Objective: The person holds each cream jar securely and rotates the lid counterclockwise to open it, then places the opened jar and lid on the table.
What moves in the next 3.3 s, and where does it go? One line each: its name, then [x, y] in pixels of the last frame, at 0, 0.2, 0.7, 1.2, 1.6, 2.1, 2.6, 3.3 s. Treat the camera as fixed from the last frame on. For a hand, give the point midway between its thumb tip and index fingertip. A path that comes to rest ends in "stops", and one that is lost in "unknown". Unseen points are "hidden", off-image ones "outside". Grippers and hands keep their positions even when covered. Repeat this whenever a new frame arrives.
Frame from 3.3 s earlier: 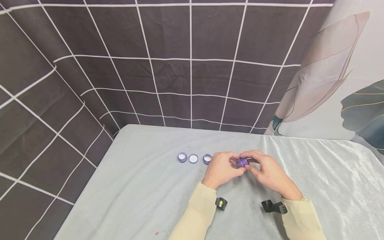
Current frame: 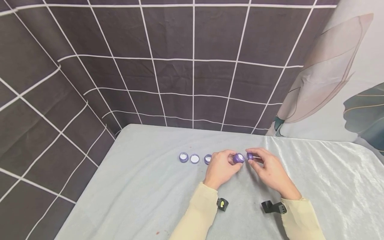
purple jar lid with white liner: [250, 157] [249, 157] [248, 158] [248, 161] [247, 163] stops
right hand: [251, 157] [251, 157] [251, 157] [250, 159] [250, 161] [251, 163] stops

